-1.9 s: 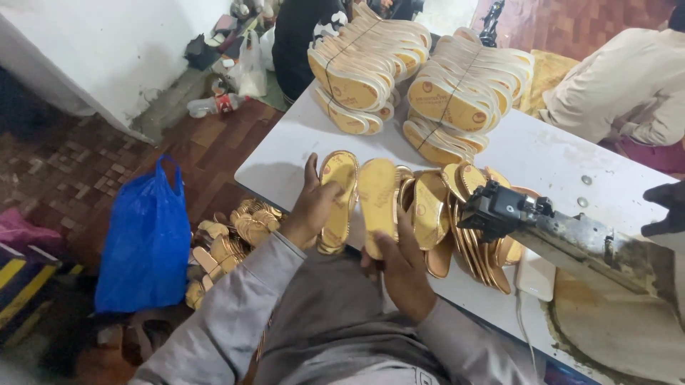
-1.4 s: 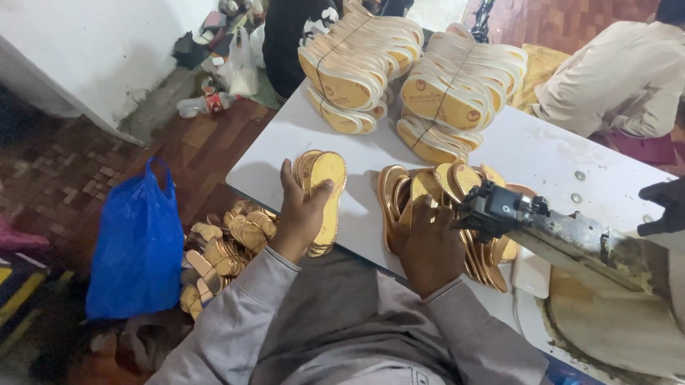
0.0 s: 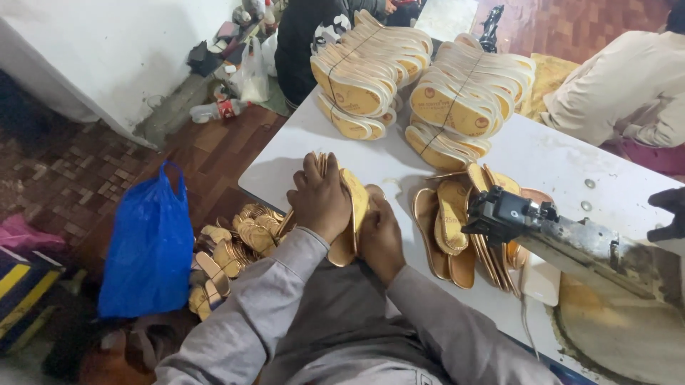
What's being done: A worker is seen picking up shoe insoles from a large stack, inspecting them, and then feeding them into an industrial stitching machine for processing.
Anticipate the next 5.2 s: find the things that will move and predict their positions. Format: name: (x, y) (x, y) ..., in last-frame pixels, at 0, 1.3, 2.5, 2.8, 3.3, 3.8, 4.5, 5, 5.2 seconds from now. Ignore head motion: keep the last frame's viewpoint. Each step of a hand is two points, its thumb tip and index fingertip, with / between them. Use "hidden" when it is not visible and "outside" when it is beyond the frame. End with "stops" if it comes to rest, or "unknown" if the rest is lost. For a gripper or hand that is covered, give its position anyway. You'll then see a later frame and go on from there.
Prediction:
stack of gold insoles: (324, 190) (330, 186) (326, 187) (331, 185) (339, 187) (343, 188) (351, 193) (406, 202) (487, 218)
gold insole: (428, 230) (427, 212) (369, 170) (345, 199) hidden hidden hidden hidden hidden
gold insole: hidden hidden (426, 226) (426, 226) (418, 215) (386, 194) hidden hidden hidden
left hand: (342, 187)/(331, 159) (344, 204)/(326, 153) (336, 192)/(296, 146) (345, 193)/(308, 149) (354, 203)/(323, 153) (362, 204)/(327, 145) (365, 214)/(338, 150) (407, 242)/(378, 139) (477, 279)/(466, 118)
right hand: (368, 207)/(369, 188) (416, 204)/(428, 201) (373, 195)/(376, 186) (336, 233)/(337, 195) (415, 220)/(422, 209) (393, 197)/(397, 184) (425, 244)/(403, 229) outside outside

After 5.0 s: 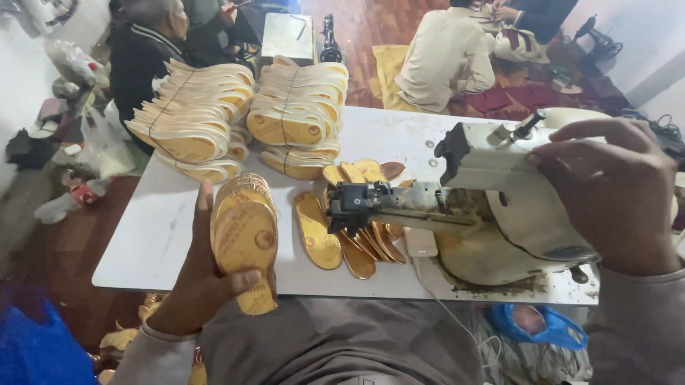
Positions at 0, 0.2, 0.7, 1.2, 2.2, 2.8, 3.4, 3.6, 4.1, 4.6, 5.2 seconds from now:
stack of gold insoles: (245, 235) (267, 234) (266, 261) (192, 276) (149, 240) (158, 230) (138, 238) stops
stack of gold insoles: hidden hidden hidden hidden hidden hidden (248, 272) (253, 266) (265, 255) (248, 254) (220, 248)
pile of loose gold insoles: (366, 222) (366, 222) (366, 222) (366, 222) (366, 222) (366, 222) (366, 222) (366, 222) (366, 222) (366, 222) (342, 201)
gold insole: hidden hidden hidden hidden hidden hidden hidden hidden (316, 216) (278, 242) hidden
thin black rubber band: hidden (568, 92) (318, 203) (216, 246) hidden hidden hidden hidden hidden hidden hidden
left hand: (258, 272)/(201, 186) (267, 295)/(235, 151) (226, 309)/(255, 153) (117, 350)/(153, 285) (172, 239)/(89, 202) (161, 234)/(103, 186) (250, 250)/(266, 261) (246, 248)/(259, 252) (282, 250)/(275, 245) (263, 242)/(244, 241) (235, 246)/(207, 229)
right hand: (534, 152)/(548, 153) (587, 76)/(579, 84) (312, 203)/(308, 215) (302, 218)/(256, 185) (284, 300)/(293, 301) (314, 257)/(324, 232) (347, 248)/(353, 231) (349, 242)/(353, 236) (285, 281)/(285, 272) (302, 265)/(309, 260) (312, 236)/(355, 222)

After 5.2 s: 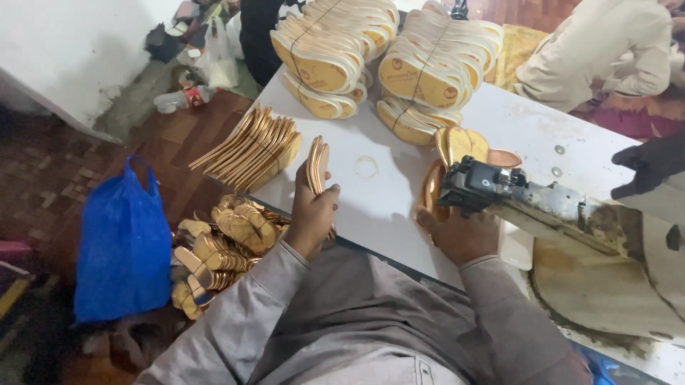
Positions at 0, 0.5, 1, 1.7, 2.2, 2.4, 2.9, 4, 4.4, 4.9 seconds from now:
stack of gold insoles: (319, 182) (280, 177) (306, 204) (259, 202) (280, 192) (290, 193) (287, 194) (283, 201) (278, 194) (278, 181)
pile of loose gold insoles: (458, 176) (353, 158) (348, 155) (348, 155) (348, 155) (348, 155) (348, 155) (348, 155) (348, 155) (352, 148)
gold insole: hidden (346, 166) (324, 208) (275, 216) hidden hidden hidden hidden hidden hidden
gold insole: hidden hidden hidden (308, 178) (332, 182) (331, 186) (323, 188) hidden hidden hidden
gold insole: hidden hidden hidden (359, 174) (359, 174) (359, 174) (359, 174) (359, 174) (381, 182) (295, 204)
left hand: (335, 184)/(311, 160) (303, 177)/(280, 152) (297, 177)/(334, 182) (281, 204)/(259, 173) (297, 184)/(271, 164) (308, 192)/(275, 173) (303, 180)/(287, 158) (312, 192)/(273, 162) (305, 190)/(256, 156) (299, 201)/(268, 158)
right hand: (411, 202)/(453, 203) (306, 190)/(310, 182) (322, 234)/(317, 225) (315, 207)/(316, 192) (347, 200)/(343, 182) (345, 206)/(345, 185) (340, 203)/(324, 193) (310, 230)/(311, 222) (379, 206)/(379, 182) (349, 157)/(345, 132)

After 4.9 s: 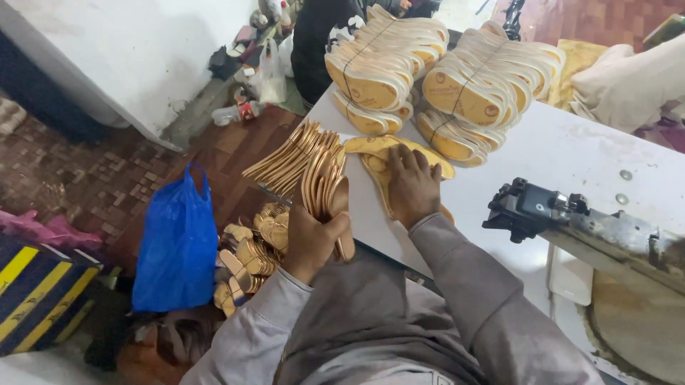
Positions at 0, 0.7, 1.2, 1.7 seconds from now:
stack of gold insoles: (326, 195) (356, 179) (365, 191) (362, 183)
pile of loose gold insoles: (398, 166) (443, 197) stops
gold insole: hidden (409, 194) (376, 200) hidden
left hand: (345, 214)/(318, 173) (365, 201)/(345, 153) (374, 221)/(351, 157) (355, 202)/(350, 159)
right hand: (394, 174)/(391, 150) (442, 207)/(436, 190) (387, 194)/(386, 192) (418, 240)/(440, 228)

